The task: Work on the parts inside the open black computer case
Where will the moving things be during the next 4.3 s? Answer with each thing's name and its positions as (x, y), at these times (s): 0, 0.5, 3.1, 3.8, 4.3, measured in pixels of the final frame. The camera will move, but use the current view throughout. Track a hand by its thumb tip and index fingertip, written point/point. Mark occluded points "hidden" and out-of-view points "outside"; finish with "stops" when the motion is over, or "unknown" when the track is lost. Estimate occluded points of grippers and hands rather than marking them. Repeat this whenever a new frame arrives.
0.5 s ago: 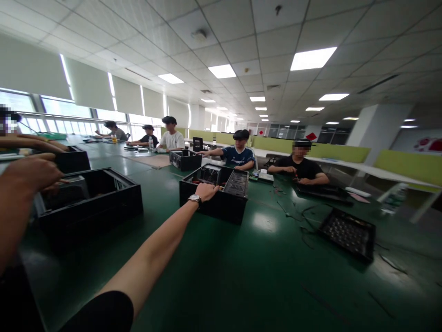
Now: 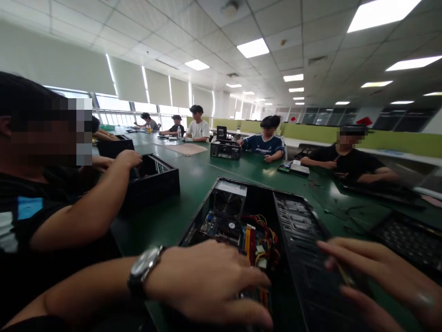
black computer case with silver drive cage: (256, 254) (248, 265) (213, 217) (166, 185) (166, 185)
RAM stick: hidden hidden hidden (280, 257) (281, 287)
left hand: (274, 315)/(273, 286) (226, 251)/(241, 231) (197, 234)/(208, 223) (226, 239)/(233, 238) (230, 259)/(237, 261)

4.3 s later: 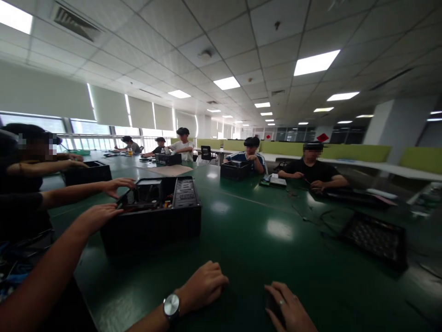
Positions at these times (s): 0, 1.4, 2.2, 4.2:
black computer case with teal fan: (236, 171) (248, 286) (254, 282) (248, 299)
RAM stick: (273, 307) hidden (263, 238) hidden
left hand: (219, 286)/(226, 286) (250, 285)/(254, 254) (232, 278)/(255, 256) (267, 303)/(273, 259)

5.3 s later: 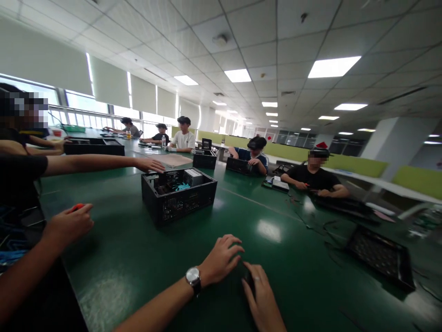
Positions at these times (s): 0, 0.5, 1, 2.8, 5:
black computer case with black fan: (242, 166) (242, 166) (242, 166) outside (225, 271)
RAM stick: (249, 279) hidden hidden (305, 287) hidden
left hand: (239, 258)/(243, 253) (242, 288)/(247, 285) (242, 288)/(248, 284) outside/(261, 316) outside/(224, 301)

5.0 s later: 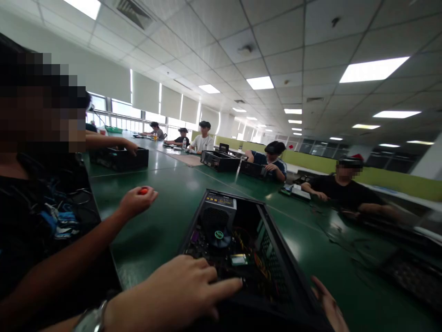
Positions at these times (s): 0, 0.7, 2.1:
black computer case with perforated drive cage: (254, 170) (254, 170) (271, 283)
black computer case with black fan: (238, 254) (134, 156) (134, 156)
RAM stick: hidden (264, 265) (339, 275)
left hand: (210, 301)/(237, 275) (243, 272)/(252, 268) (279, 315)/(271, 309)
right hand: (313, 276)/(304, 267) (265, 268)/(260, 259) (340, 285)/(319, 257)

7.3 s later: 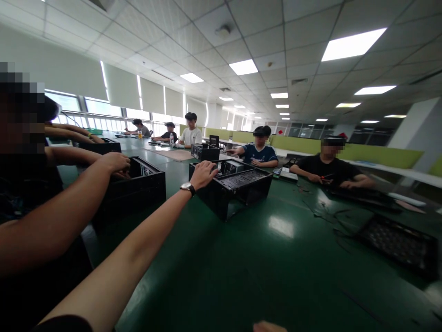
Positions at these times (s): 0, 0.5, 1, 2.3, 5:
black computer case with silver drive cage: (231, 186) (223, 194) (162, 282) (148, 178) (148, 178)
left hand: (219, 173)/(218, 170) (223, 191)/(220, 199) outside/(237, 322) (199, 236)/(219, 218) (217, 263)/(235, 244)

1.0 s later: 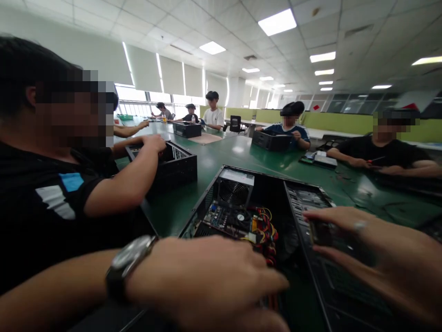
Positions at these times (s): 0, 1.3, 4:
black computer case with silver drive cage: (256, 244) (205, 162) (205, 162)
left hand: (276, 305)/(287, 283) (234, 214)/(251, 200) (258, 237)/(276, 224)
right hand: (312, 237)/(294, 217) (253, 232)/(256, 225) (268, 205)/(268, 202)

